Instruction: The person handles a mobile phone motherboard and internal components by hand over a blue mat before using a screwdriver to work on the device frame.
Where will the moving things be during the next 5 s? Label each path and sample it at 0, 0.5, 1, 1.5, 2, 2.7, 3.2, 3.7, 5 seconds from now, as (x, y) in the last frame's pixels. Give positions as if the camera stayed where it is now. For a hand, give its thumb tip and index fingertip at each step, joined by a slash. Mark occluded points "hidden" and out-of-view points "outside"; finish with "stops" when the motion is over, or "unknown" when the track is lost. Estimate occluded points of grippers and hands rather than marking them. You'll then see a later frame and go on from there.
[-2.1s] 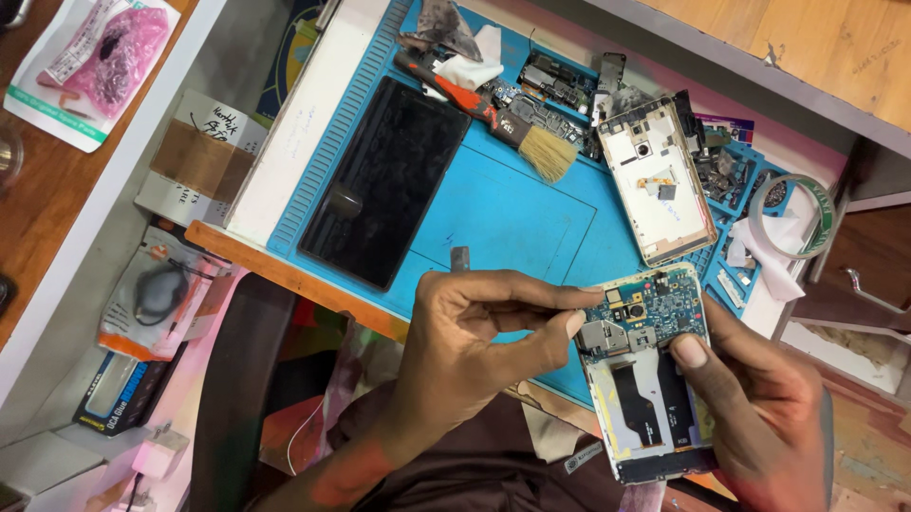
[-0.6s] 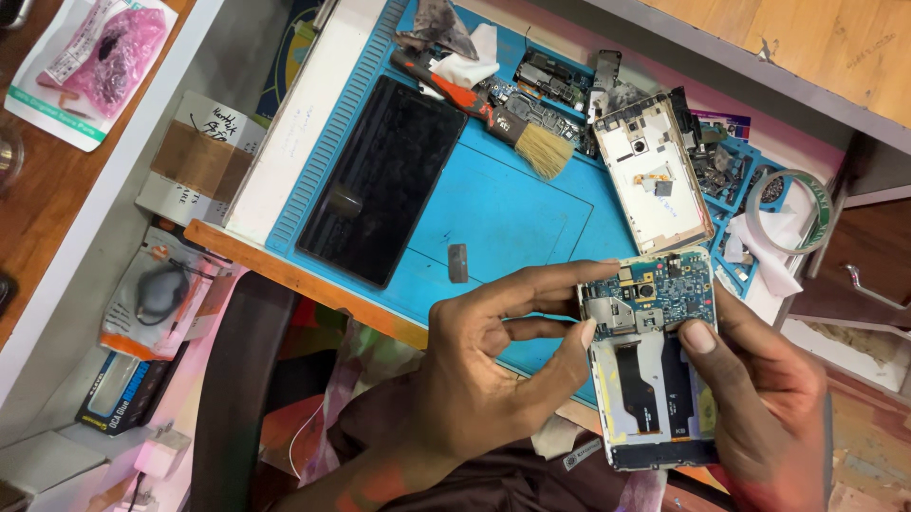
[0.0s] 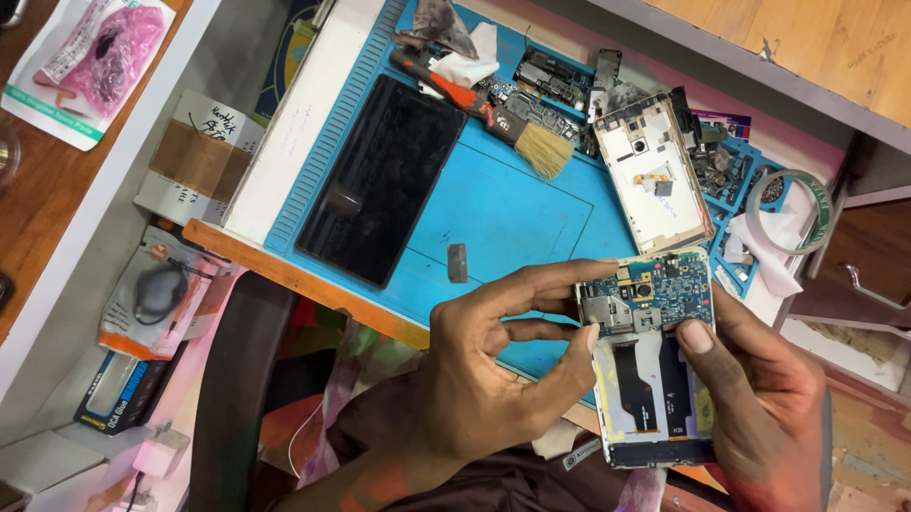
opened phone with exposed motherboard: (651, 358) (652, 361) (650, 359) (647, 361) (645, 362) (643, 361) (639, 360) (636, 360) (627, 339)
left hand: (597, 341)/(610, 262) (589, 332)/(605, 261) (585, 326)/(595, 252) (582, 327)/(595, 259) (575, 323)/(594, 258) (579, 336)/(588, 257) (576, 335)/(586, 261) (581, 333)/(586, 264) (602, 321)/(610, 241)
right hand: (689, 330)/(691, 274) (693, 329)/(684, 277) (688, 328)/(678, 273) (688, 327)/(676, 275) (686, 328)/(670, 277) (684, 327)/(671, 278) (682, 328)/(668, 277) (676, 332)/(664, 279) (623, 346)/(635, 297)

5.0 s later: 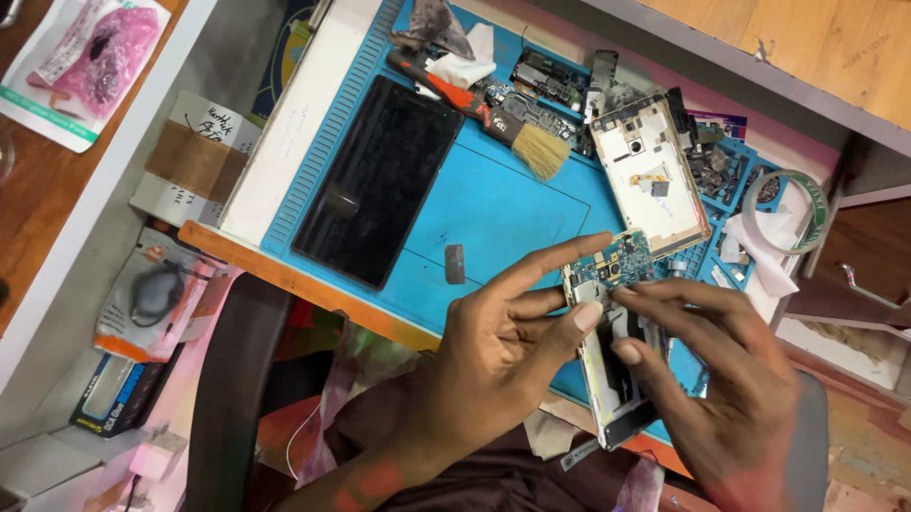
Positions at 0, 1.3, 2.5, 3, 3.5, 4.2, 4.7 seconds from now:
opened phone with exposed motherboard: (621, 338) (599, 322) (592, 320) (595, 314) (597, 315) (598, 312) (605, 308)
left hand: (595, 321)/(604, 241) (573, 318)/(576, 274) (570, 303)/(575, 265) (566, 309)/(574, 259) (565, 310)/(575, 253) (568, 311)/(576, 249) (559, 309)/(579, 252)
right hand: (618, 346)/(629, 297) (596, 367)/(639, 312) (589, 361)/(595, 328) (587, 363)/(593, 328) (585, 361)/(593, 326) (588, 358)/(595, 325) (589, 352)/(598, 313)

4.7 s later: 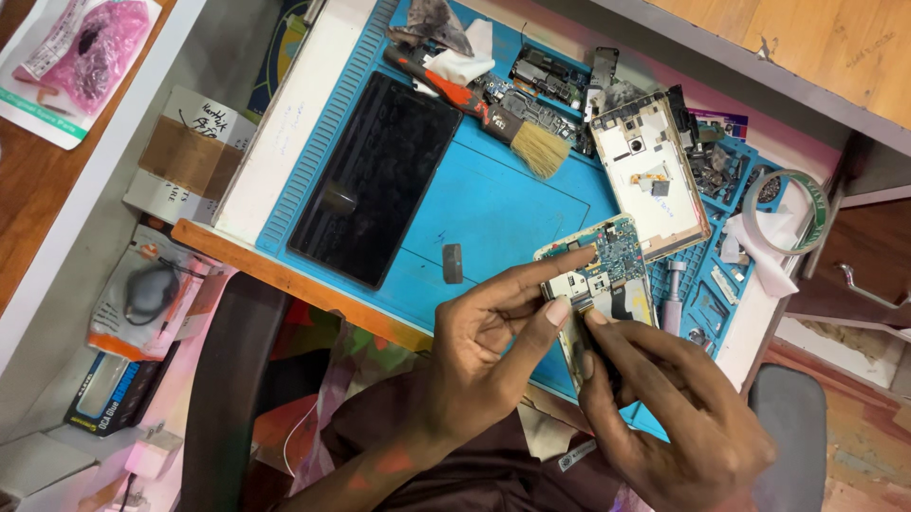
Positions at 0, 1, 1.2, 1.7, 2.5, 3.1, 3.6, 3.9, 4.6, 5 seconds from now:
opened phone with exposed motherboard: (608, 310) (606, 311) (603, 312) (601, 311) (602, 351) (608, 345) (622, 354) stops
left hand: (562, 310)/(582, 253) (562, 309)/(581, 254) (561, 307)/(578, 253) (560, 310)/(580, 255) (576, 342)/(588, 264) (588, 347)/(590, 246) (601, 395)/(594, 243) (599, 390)/(599, 248) (596, 382)/(602, 248) (599, 379)/(592, 246)
right hand: (590, 354)/(600, 315) (587, 351)/(599, 319) (586, 350)/(596, 322) (585, 351)/(588, 314) (620, 336)/(668, 272) (602, 372)/(658, 251) (608, 346)/(642, 291) (611, 347)/(635, 297) (613, 341)/(631, 294) (608, 341)/(621, 291)

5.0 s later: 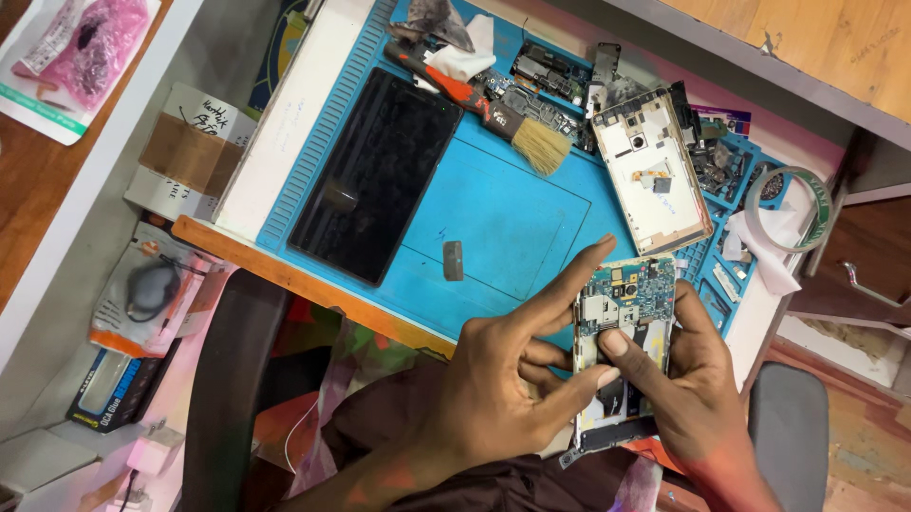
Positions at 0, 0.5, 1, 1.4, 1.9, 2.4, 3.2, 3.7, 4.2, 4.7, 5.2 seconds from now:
opened phone with exposed motherboard: (623, 354) (607, 349) (613, 355) (613, 356) (610, 355) (608, 355) (615, 363) (620, 368) (578, 323) (571, 313) (588, 325)
left hand: (600, 376)/(592, 242) (580, 336)/(572, 223) (585, 319)/(594, 237) (589, 327)/(594, 243) (585, 333)/(592, 248) (588, 328)/(592, 241) (603, 357)/(596, 243) (612, 359)/(604, 245) (557, 290)/(525, 182) (605, 321)/(542, 177) (611, 343)/(561, 187)
right hand: (609, 337)/(622, 287) (586, 368)/(606, 283) (595, 361)/(629, 294) (593, 360)/(628, 295) (593, 363)/(627, 298) (589, 358)/(621, 297) (653, 337)/(631, 300) (649, 341)/(632, 306) (671, 360)/(621, 295) (631, 369)/(628, 301) (648, 352)/(624, 321)

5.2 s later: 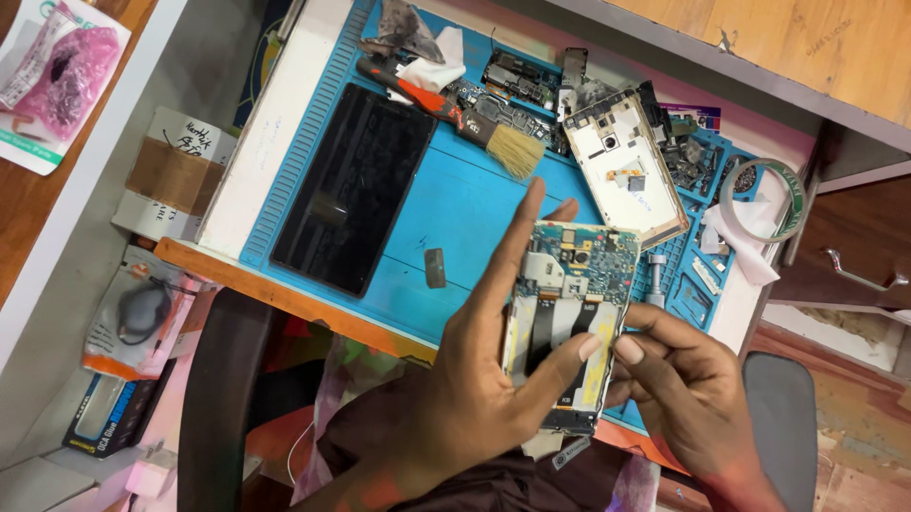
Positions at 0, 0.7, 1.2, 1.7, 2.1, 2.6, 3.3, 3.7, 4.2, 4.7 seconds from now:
opened phone with exposed motherboard: (568, 324) (590, 335) (620, 329) (630, 324) (648, 338) (677, 343) (687, 351) (678, 362) (547, 352) (518, 286)
left hand: (583, 340)/(527, 191) (609, 343)/(553, 206) (613, 367)/(594, 262) (617, 362)/(612, 271) (606, 358)/(633, 293) (625, 374)/(664, 334) (624, 387)/(667, 358) (611, 393)/(654, 343) (574, 344)/(531, 231) (546, 269)/(527, 176)
right hand: (632, 348)/(608, 319) (656, 338)/(626, 340) (673, 335)/(639, 337) (670, 337)/(631, 337) (671, 349)/(643, 335) (670, 346)/(642, 340) (675, 357)/(651, 367) (675, 362)/(650, 379) (605, 341)/(586, 332) (651, 193)/(661, 164)

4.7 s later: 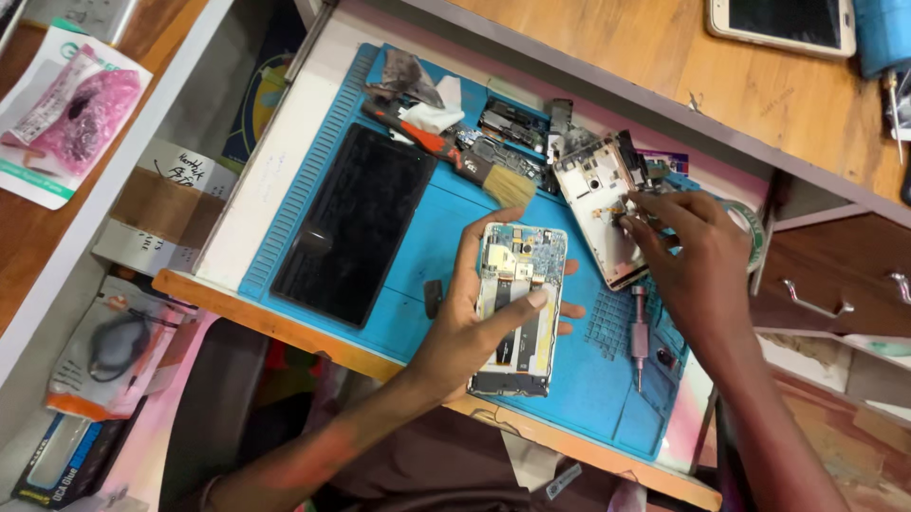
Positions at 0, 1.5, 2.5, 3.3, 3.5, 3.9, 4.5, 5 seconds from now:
opened phone with exposed motherboard: (518, 309) (527, 317) (534, 323) (532, 323) (532, 323) (536, 323) (543, 339) (542, 340)
small fingerprint sensor with orange flex cable: (622, 213) (518, 273) (529, 280) (530, 283) (530, 282) (538, 284) (572, 313) (590, 315)
left hand: (545, 293)/(524, 208) (498, 258)/(531, 212) (511, 290)/(544, 225) (520, 304)/(545, 225) (519, 302)/(543, 226) (521, 300)/(543, 227) (535, 299)/(547, 236) (532, 293)/(543, 229)
right hand: (632, 222)/(640, 196) (555, 304)/(558, 287) (564, 311)/(559, 286) (562, 318)/(561, 296) (563, 319)/(561, 298) (564, 317)/(563, 296) (573, 334)/(569, 307) (568, 329)/(567, 302)

